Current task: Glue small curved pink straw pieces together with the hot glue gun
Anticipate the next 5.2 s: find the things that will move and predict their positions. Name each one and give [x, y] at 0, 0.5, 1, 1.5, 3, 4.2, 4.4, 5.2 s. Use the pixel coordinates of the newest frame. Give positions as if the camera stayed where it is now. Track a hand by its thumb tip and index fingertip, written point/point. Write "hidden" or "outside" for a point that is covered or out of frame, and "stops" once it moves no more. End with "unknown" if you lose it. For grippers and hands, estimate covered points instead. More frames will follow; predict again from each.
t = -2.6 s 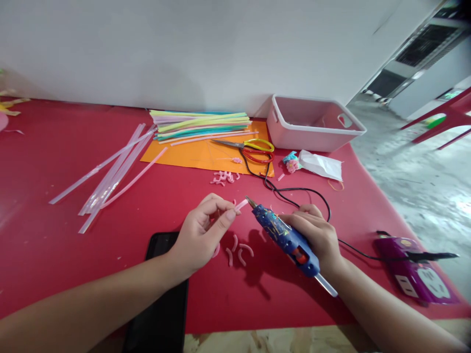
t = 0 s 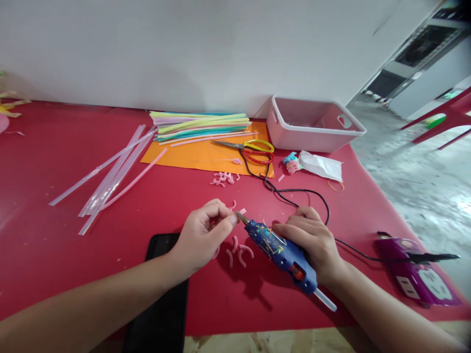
blue hot glue gun: [281, 253] [283, 249] [281, 246] [281, 244] [277, 216] [272, 245] [271, 245] [301, 245]
left hand: [235, 216]/[232, 229] [235, 213]/[232, 226] [232, 212]/[229, 224] [228, 213]/[226, 225] [232, 211]/[233, 219] [228, 213]/[221, 227] [229, 213]/[221, 227] [240, 215]/[240, 222]
right hand: [278, 245]/[272, 237] [279, 242]/[275, 235] [280, 239]/[274, 233] [279, 236]/[274, 232] [286, 228]/[278, 210] [276, 235]/[269, 229] [279, 232]/[267, 229] [285, 238]/[282, 236]

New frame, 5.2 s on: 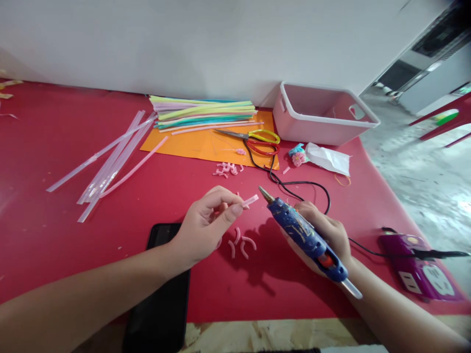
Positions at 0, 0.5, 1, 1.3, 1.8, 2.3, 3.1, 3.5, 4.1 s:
blue hot glue gun: [307, 238] [306, 241] [305, 241] [311, 240] [317, 234] stops
left hand: [244, 206]/[244, 213] [250, 209]/[245, 220] [252, 216]/[249, 224] [250, 214]/[249, 224] [250, 214]/[249, 223] [251, 214]/[250, 223] [254, 215]/[248, 224] stops
right hand: [289, 231]/[287, 228] [283, 236]/[282, 231] [281, 242]/[283, 236] [283, 238]/[290, 239] [283, 236]/[287, 236] [283, 237]/[288, 241] stops

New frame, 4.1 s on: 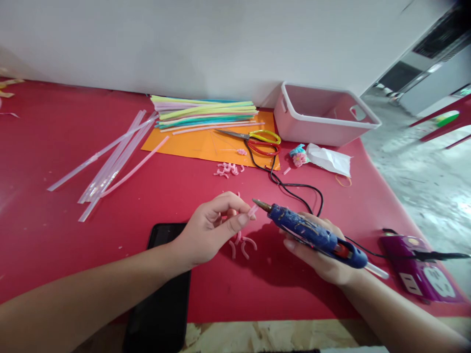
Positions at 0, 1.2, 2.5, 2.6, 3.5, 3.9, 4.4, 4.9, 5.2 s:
blue hot glue gun: [316, 235] [315, 237] [315, 241] [336, 247] [318, 234] [318, 235] [317, 236] stops

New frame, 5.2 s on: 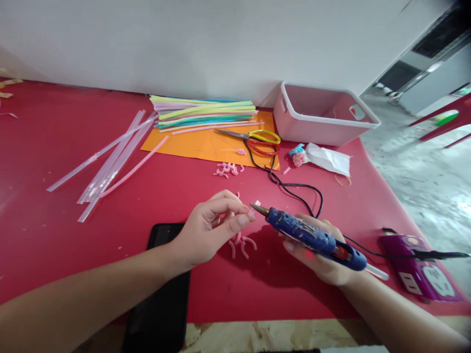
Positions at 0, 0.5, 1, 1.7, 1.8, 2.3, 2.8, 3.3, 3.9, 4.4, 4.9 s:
blue hot glue gun: [314, 238] [310, 240] [309, 242] [310, 243] [310, 243] [308, 245] [308, 245] [319, 245] [306, 245] [305, 246] [316, 230]
left hand: [249, 215]/[257, 221] [249, 215]/[252, 224] [250, 216]/[251, 224] [248, 215]/[250, 225] [248, 215]/[248, 225] [249, 215]/[248, 225] [250, 215]/[248, 225] [248, 213]/[247, 224] [247, 215]/[242, 227] [248, 215]/[244, 226] [247, 212]/[250, 219]

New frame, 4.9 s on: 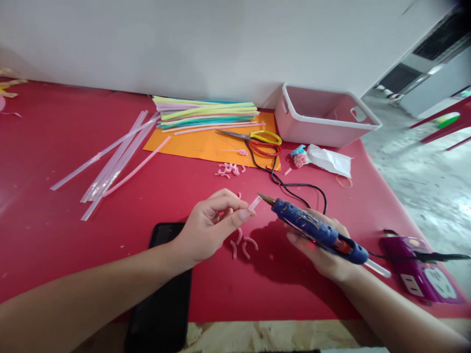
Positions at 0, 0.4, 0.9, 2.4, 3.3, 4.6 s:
blue hot glue gun: [318, 230] [320, 229] [316, 236] [308, 249] [309, 244] [308, 244]
left hand: [250, 212]/[252, 219] [252, 214]/[255, 219] [252, 214]/[256, 218] [249, 215]/[245, 226] [250, 213]/[248, 224] [250, 212]/[253, 218]
right hand: [287, 231]/[293, 238] [286, 234]/[291, 238] [286, 236]/[291, 242] [287, 247]/[287, 243] stops

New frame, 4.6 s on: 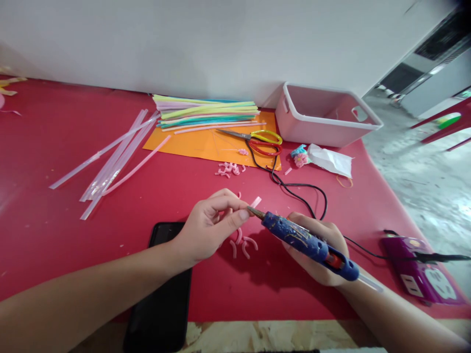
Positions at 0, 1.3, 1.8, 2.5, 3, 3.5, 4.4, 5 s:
blue hot glue gun: [308, 244] [278, 212] [278, 212] [278, 212] [278, 212] [278, 212] [275, 215] [323, 238]
small curved pink straw piece: [254, 204] [244, 192] [243, 191] [261, 224] [271, 238] [273, 247] [247, 200] [252, 201]
left hand: [250, 212]/[253, 218] [242, 198]/[242, 202] [242, 198]/[241, 201] [253, 229]/[255, 233] [256, 244]/[264, 248] [259, 251]/[264, 255] [246, 205]/[239, 214] [252, 204]/[241, 217]
right hand: [285, 246]/[287, 241] [314, 345]/[296, 323] unknown

